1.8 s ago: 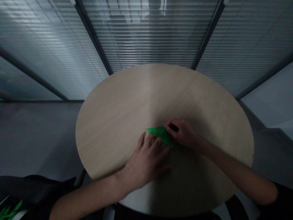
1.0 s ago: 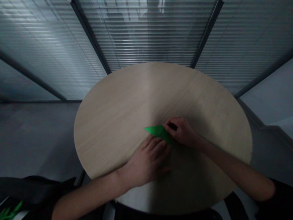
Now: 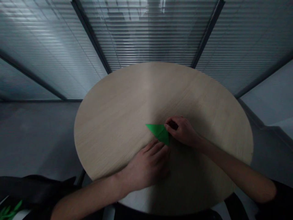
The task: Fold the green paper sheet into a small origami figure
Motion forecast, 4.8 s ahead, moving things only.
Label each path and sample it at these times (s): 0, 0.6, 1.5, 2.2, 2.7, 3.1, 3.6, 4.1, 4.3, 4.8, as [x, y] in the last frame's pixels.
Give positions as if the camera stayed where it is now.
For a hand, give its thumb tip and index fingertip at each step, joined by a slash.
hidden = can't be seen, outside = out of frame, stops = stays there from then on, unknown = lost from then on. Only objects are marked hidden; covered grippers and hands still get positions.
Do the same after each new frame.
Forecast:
left hand: [169, 167]/[170, 154] [169, 166]/[169, 152] [167, 167]/[170, 150] [170, 170]/[170, 148] [169, 171]/[170, 148] [170, 174]/[167, 146] [163, 167]/[159, 140] [162, 169]/[158, 140] [153, 151]/[144, 131] [154, 133]/[148, 128]
right hand: [165, 125]/[166, 126] [167, 124]/[166, 125] [165, 128]/[162, 128] [164, 133]/[159, 128] stops

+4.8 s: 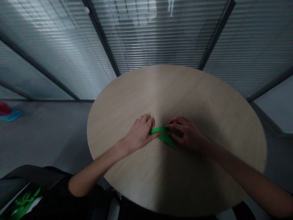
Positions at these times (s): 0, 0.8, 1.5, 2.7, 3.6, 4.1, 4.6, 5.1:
green origami paper: [163, 134] [166, 133] [170, 134] [169, 134] [164, 127] [162, 123] [164, 127] [171, 139]
left hand: [160, 134]/[153, 129] [165, 133]/[164, 125] [171, 127]/[166, 133] [170, 126]/[162, 133] [165, 120]/[159, 127] [161, 117]/[155, 124] [165, 120]/[159, 127] [172, 131]/[167, 136]
right hand: [170, 133]/[166, 128] [171, 131]/[169, 126] [171, 129]/[172, 133] [172, 128]/[171, 132] [170, 134]/[173, 136] [174, 126]/[175, 132] [177, 128]/[177, 132] [170, 129]/[171, 131]

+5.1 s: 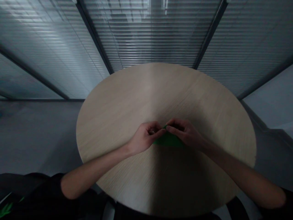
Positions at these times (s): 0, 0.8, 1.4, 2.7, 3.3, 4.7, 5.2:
green origami paper: [167, 139] [172, 129] [171, 130] [171, 127] [162, 130] [162, 124] [164, 123]
left hand: [168, 131]/[162, 136] [162, 131]/[161, 140] [162, 125]/[162, 130] [164, 131]/[158, 137] [174, 142]/[166, 147] [161, 119]/[155, 127] [159, 124]/[151, 106]
right hand: [166, 129]/[166, 131] [172, 118]/[174, 124] [172, 119]/[172, 124] [173, 117]/[174, 122] [168, 120]/[168, 125] [167, 122]/[166, 125] [168, 120]/[171, 125]

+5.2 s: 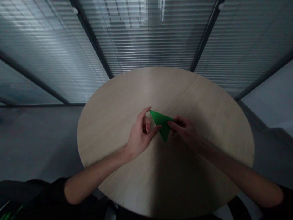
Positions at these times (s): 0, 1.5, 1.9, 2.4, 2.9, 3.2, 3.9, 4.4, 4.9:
green origami paper: [163, 124] [162, 122] [161, 123] [164, 124] [164, 125] [164, 124] [164, 123] [165, 124] [165, 131]
left hand: [158, 126]/[150, 108] [159, 121]/[155, 119] [157, 120]/[149, 115] [154, 128]/[160, 124] [162, 131]/[156, 117] [166, 129]/[161, 130] [167, 132]/[160, 125] [163, 133]/[160, 125] [161, 138]/[161, 129]
right hand: [167, 122]/[170, 126] [172, 121]/[177, 115] [175, 129]/[169, 123] [171, 128]/[173, 125] [165, 130]/[167, 128] [166, 130]/[166, 129] [165, 129]/[165, 129] [166, 132]/[166, 133] [167, 137]/[167, 138]

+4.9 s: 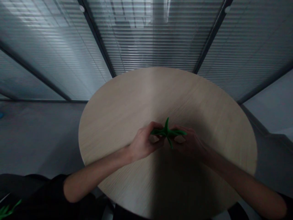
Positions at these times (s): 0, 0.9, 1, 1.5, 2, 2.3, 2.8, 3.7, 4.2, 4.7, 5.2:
green origami paper: [167, 133] [165, 128] [164, 127] [166, 125] [165, 127] [166, 128] [165, 131] stops
left hand: [163, 140]/[163, 131] [163, 137]/[162, 128] [164, 137]/[162, 128] [167, 131]/[165, 129] [167, 132]/[164, 128] [167, 131]/[164, 130] [166, 130]/[164, 132] [165, 129]/[161, 132] stops
right hand: [169, 139]/[168, 140] [168, 135]/[169, 136] [167, 135]/[168, 135] [167, 132]/[169, 125] [168, 129]/[169, 131] [168, 129]/[170, 132] [167, 129]/[168, 134] [169, 128]/[168, 130] [169, 128]/[167, 129] [169, 127]/[168, 131] [168, 126]/[168, 133]

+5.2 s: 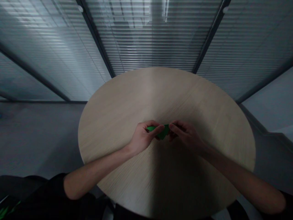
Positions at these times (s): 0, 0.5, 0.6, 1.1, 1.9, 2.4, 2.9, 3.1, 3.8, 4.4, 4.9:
right hand: [168, 125]/[168, 132] [160, 138]/[159, 139] [160, 138]/[159, 139] [160, 137]/[160, 141] [163, 132]/[164, 138] [170, 123]/[170, 130] [161, 136]/[163, 141] [162, 134]/[163, 141] [164, 131]/[165, 141] [169, 124]/[167, 139] [163, 135]/[163, 140]

